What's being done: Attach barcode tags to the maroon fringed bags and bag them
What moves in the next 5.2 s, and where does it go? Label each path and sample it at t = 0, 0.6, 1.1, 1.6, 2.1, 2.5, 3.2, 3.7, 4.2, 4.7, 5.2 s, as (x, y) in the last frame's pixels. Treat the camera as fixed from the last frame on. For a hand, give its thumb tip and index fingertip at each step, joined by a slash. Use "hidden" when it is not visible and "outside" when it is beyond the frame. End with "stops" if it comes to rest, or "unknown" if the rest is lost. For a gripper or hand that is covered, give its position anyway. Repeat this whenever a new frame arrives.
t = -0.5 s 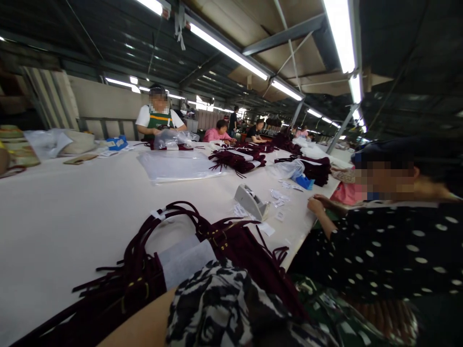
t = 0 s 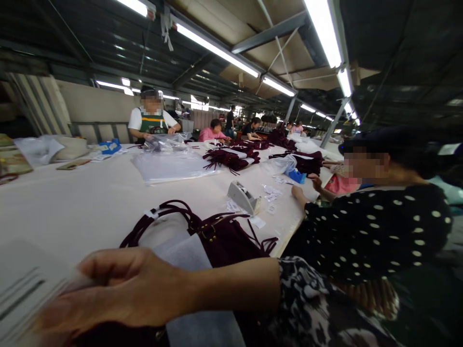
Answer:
rectangular white barcode tag: hidden outside outside (201, 326) (195, 319) outside (145, 323) (134, 337) (128, 343) (126, 345) (134, 340)

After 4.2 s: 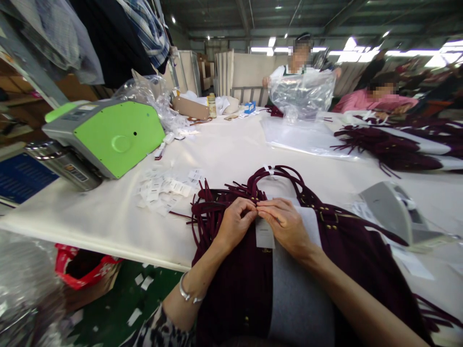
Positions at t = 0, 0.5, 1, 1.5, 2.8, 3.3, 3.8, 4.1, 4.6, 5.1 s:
rectangular white barcode tag: (265, 233) (263, 233) (261, 234) (267, 245) hidden (251, 252) stops
white hang tag with red logo: hidden hidden hidden hidden hidden (394, 189) (322, 222) (312, 225) (288, 224) (290, 225)
white hang tag with red logo: hidden hidden hidden hidden hidden hidden (340, 227) (336, 230) (331, 233) hidden
left hand: (257, 211)/(257, 216) (257, 211)/(257, 215) (259, 213)/(257, 217) (263, 221)/(264, 222) unknown
right hand: (262, 211)/(255, 212) (260, 210)/(255, 211) (253, 212)/(259, 214) (261, 220)/(262, 217) unknown

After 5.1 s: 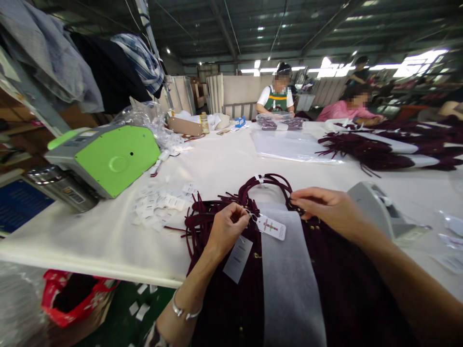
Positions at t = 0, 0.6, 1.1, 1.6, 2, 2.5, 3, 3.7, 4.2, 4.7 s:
white hang tag with red logo: (271, 227) (271, 237) (272, 232) hidden hidden hidden (269, 232) (266, 227) (263, 224) (254, 211)
left hand: (247, 216)/(245, 220) (242, 228)/(243, 229) (238, 205)/(242, 208) (241, 213)/(245, 212) (240, 214)/(240, 216) (239, 215)/(240, 217) (226, 211)/(230, 212) (240, 217)/(242, 215) (230, 206)/(229, 210) (220, 209)/(222, 212)
right hand: (297, 201)/(293, 198) (250, 225)/(252, 227) (250, 210)/(254, 216) (246, 212)/(248, 216) (246, 211)/(248, 215) (243, 212)/(247, 216) (248, 216)/(248, 219) (245, 210)/(244, 209) (246, 214)/(246, 209) (246, 204)/(245, 206)

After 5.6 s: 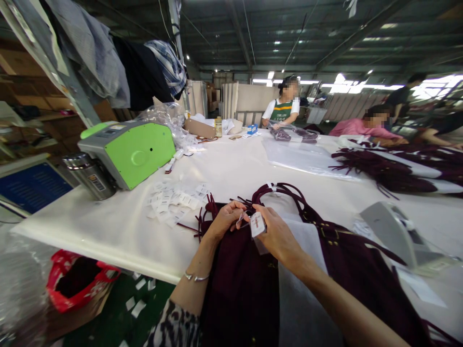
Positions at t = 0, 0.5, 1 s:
white hang tag with red logo: (257, 225) (248, 235) (249, 240)
left hand: (245, 210)/(243, 209) (245, 211)/(244, 209) (250, 219)/(248, 213)
right hand: (260, 227)/(252, 207) (260, 235)/(253, 210) (270, 254)/(252, 231)

